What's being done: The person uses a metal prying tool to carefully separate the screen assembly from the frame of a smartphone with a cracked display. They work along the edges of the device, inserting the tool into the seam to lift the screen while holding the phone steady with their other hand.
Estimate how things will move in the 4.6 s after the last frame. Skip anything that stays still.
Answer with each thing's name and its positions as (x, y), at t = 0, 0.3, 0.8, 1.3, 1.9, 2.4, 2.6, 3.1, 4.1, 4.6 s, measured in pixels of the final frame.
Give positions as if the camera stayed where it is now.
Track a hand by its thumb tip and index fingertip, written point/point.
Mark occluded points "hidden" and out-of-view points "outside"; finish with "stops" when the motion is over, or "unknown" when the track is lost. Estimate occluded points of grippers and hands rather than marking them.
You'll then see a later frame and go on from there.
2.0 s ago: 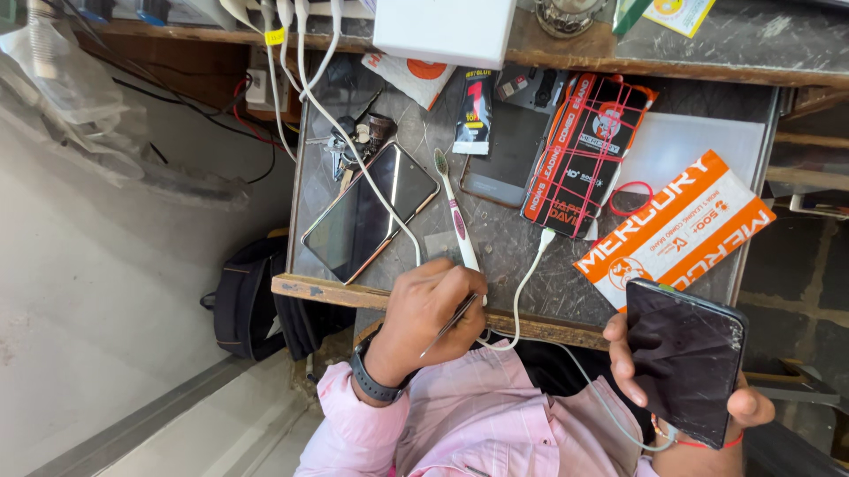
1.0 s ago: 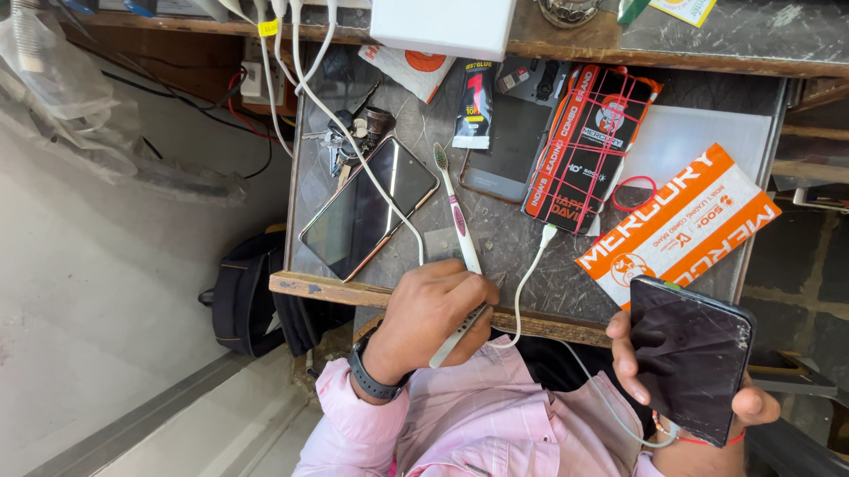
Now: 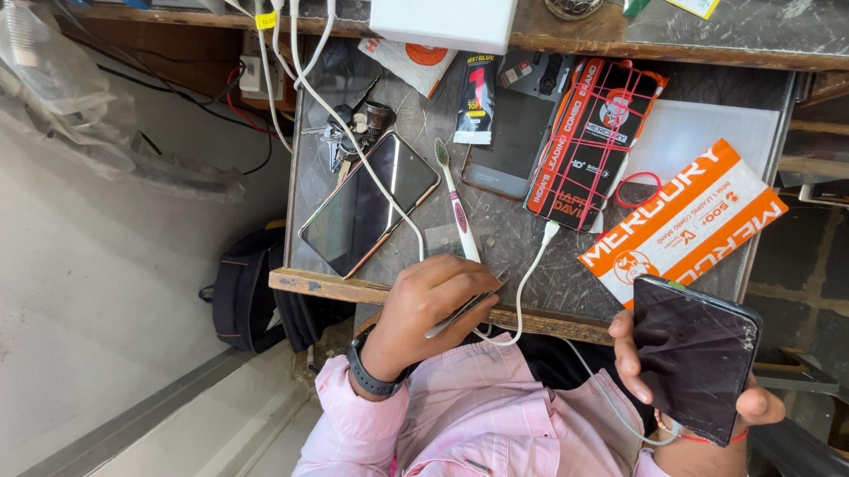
metal tweezers (prying tool): (463, 309) (460, 306) (454, 307) (456, 309) (453, 308) (444, 310) (438, 314) (444, 316) (431, 301) (437, 306)
left hand: (495, 302)/(495, 285) (485, 300)/(488, 289) (485, 298)/(485, 289) (484, 298)/(486, 288) (481, 296)/(479, 292) (476, 310)/(469, 298) (465, 323)/(468, 303) (452, 320)/(469, 301) (457, 291)/(453, 281) (460, 286)/(470, 280)

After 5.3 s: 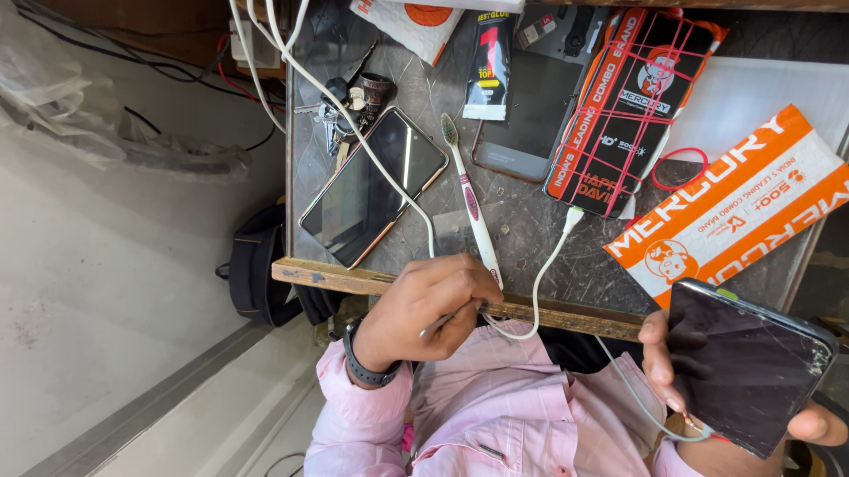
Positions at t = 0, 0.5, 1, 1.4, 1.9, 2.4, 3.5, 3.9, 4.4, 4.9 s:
black smartphone with cracked screen: (746, 366) (741, 363) (735, 363) (723, 357) (784, 394) (764, 374) (741, 374) (706, 363) (702, 367) (696, 362)
metal tweezers (prying tool): (444, 321) (448, 321) (444, 320) (454, 307) (453, 304) (611, 424) (707, 452) (655, 448) (645, 445) (646, 447)
left hand: (465, 302)/(489, 298) (467, 302)/(490, 297) (470, 305)/(483, 302) (489, 308)/(477, 292) (478, 306)/(475, 287) (643, 412)/(642, 405) (721, 431)/(755, 454) (672, 430)/(696, 449) (661, 426)/(687, 447) (667, 425)/(691, 444)
right hand: (824, 420)/(671, 325) (810, 414)/(668, 326) (818, 416)/(670, 317) (812, 412)/(674, 289) outside/(725, 306) outside/(714, 282) (771, 428)/(700, 273) (716, 403)/(683, 273) (706, 403)/(682, 274) (694, 396)/(676, 273)

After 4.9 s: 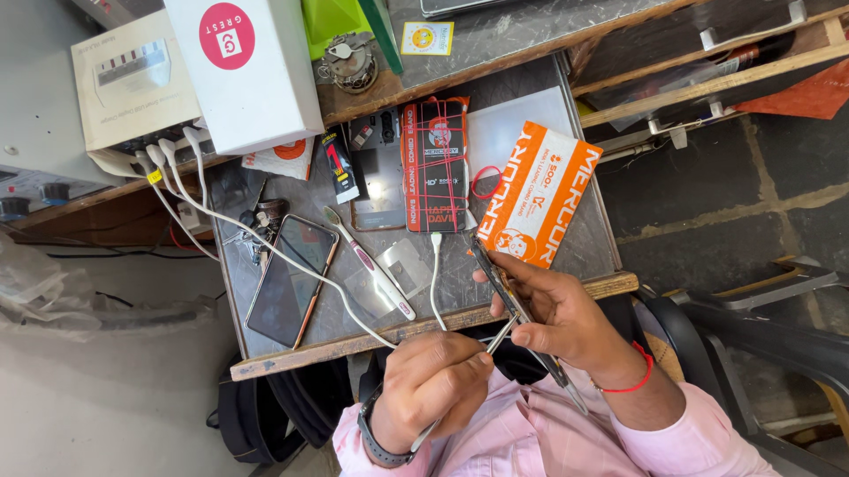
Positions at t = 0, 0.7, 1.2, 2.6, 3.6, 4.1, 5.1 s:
black smartphone with cracked screen: (519, 313) (518, 311) (519, 311) (585, 274) (605, 270) stops
metal tweezers (prying tool): (466, 378) (469, 378) (471, 378) (434, 375) (556, 397) (542, 390) (542, 385)
left hand: (487, 360)/(482, 359) (489, 363)/(487, 358) (487, 365)/(488, 358) (458, 357)/(446, 345) (583, 395)/(580, 375) (566, 384)/(562, 365) (565, 381)/(561, 360)
right hand: (514, 335)/(489, 257) (518, 334)/(490, 257) (515, 332)/(490, 256) (645, 274)/(554, 225) (677, 274)/(570, 230) stops

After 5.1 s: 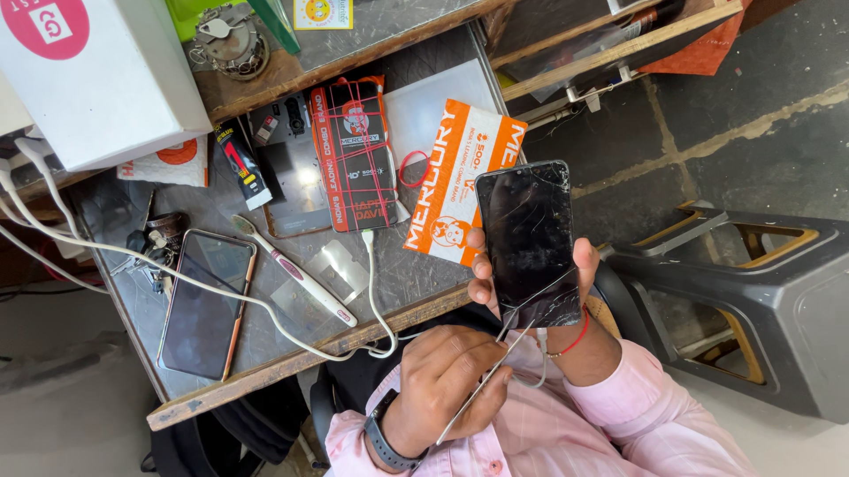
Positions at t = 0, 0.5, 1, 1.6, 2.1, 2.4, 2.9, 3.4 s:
black smartphone with cracked screen: (529, 245) (530, 245) (530, 247) (531, 250) (532, 250) (524, 257) (506, 286) (503, 292)
metal tweezers (prying tool): (484, 378) (488, 381) (483, 383) (488, 382) (487, 375) (489, 387) (422, 392) (397, 370)
left hand: (505, 367)/(499, 349) (512, 370)/(503, 350) (505, 369)/(500, 352) (508, 372)/(502, 352) (510, 365)/(504, 344) (514, 379)/(510, 356) (445, 373)/(432, 350) (423, 345)/(401, 324)
right hand: (594, 241)/(494, 210) (595, 241)/(494, 212) (592, 242)/(492, 210) (596, 245)/(498, 201) (596, 247)/(493, 215) (583, 256)/(482, 223) (559, 293)/(459, 248) (551, 308)/(467, 251)

